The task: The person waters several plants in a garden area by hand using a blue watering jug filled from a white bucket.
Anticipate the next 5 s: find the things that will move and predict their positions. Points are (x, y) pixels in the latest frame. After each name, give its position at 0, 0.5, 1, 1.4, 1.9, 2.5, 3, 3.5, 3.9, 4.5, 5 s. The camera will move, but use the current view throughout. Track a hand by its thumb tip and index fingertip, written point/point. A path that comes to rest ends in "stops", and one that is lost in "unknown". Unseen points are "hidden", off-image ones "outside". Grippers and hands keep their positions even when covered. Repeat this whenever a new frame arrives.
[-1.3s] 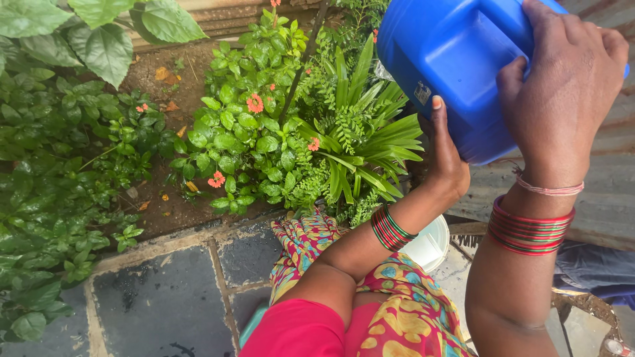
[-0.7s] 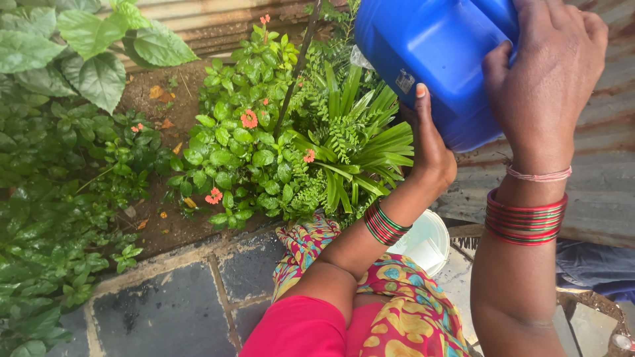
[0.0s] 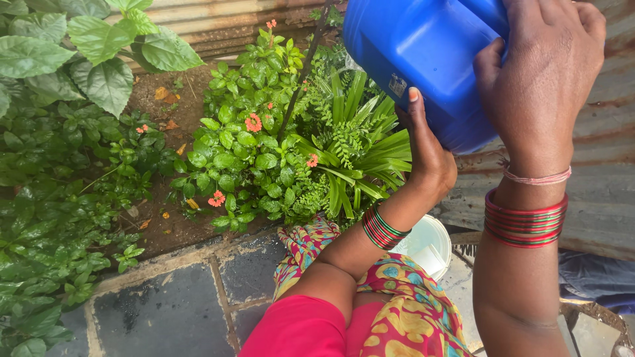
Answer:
blue plastic watering jug: (440, 55) (425, 52) (426, 54) (446, 58) (482, 68) (514, 90) (538, 126) (541, 134) (543, 136) (546, 159) (550, 181)
left hand: (408, 96)/(403, 89) (396, 93)/(397, 84) (397, 95)/(397, 85) (413, 95)/(407, 89) (447, 99)/(424, 92) (473, 117)/(450, 114) (496, 149)/(481, 152) (500, 156)/(483, 152) (500, 159)/(494, 150) (503, 177)/(496, 171) (509, 198)/(503, 198)
right hand: (518, 63)/(511, 29) (506, 61)/(502, 30) (508, 63)/(505, 30) (528, 71)/(528, 34) (563, 88)/(568, 48) (585, 120)/(599, 74) (600, 155)/(619, 117) (601, 168)/(625, 129) (597, 172)/(631, 131) (595, 198)/(633, 157) (600, 216)/(634, 181)

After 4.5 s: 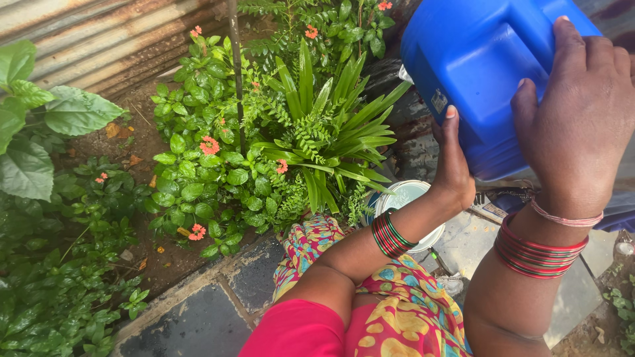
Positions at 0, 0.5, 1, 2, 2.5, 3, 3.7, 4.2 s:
blue plastic watering jug: (486, 77) (499, 99) (500, 113) outside outside outside (416, 127) (425, 178)
left hand: (447, 112)/(447, 103) (461, 131)/(462, 129) (463, 143)/(460, 148) outside outside outside (383, 148)/(371, 133) (423, 194)/(419, 186)
right hand: (544, 105)/(570, 49) (555, 122)/(580, 74) (556, 127)/(576, 86) outside unknown

